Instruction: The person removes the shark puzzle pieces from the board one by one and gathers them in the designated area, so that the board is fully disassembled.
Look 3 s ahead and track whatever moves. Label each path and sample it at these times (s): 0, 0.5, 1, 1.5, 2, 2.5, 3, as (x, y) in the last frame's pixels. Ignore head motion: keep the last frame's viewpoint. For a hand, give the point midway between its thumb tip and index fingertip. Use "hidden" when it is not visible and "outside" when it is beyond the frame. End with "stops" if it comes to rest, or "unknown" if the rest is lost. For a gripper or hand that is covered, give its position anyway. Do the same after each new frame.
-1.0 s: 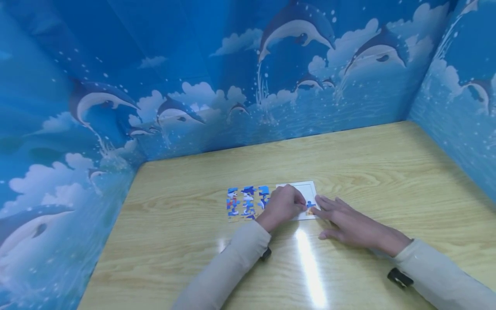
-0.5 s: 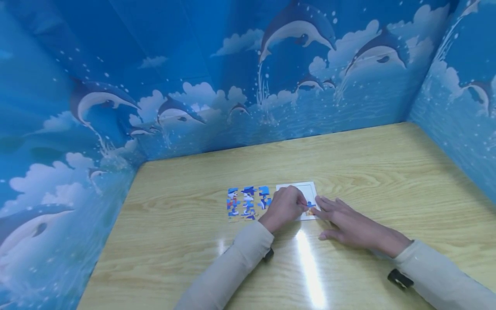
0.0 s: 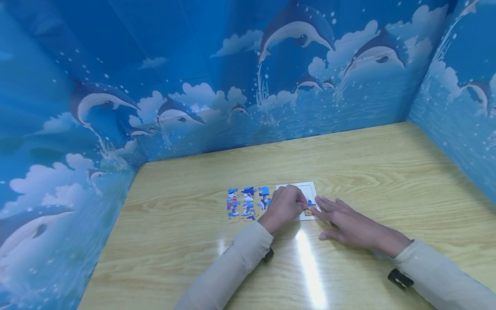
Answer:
orange and blue puzzle piece: (309, 209) (307, 208) (294, 205) (270, 209) (267, 216) (266, 217) hidden
left hand: (306, 207) (303, 206) (289, 201) (266, 208) (262, 214) (263, 214) unknown

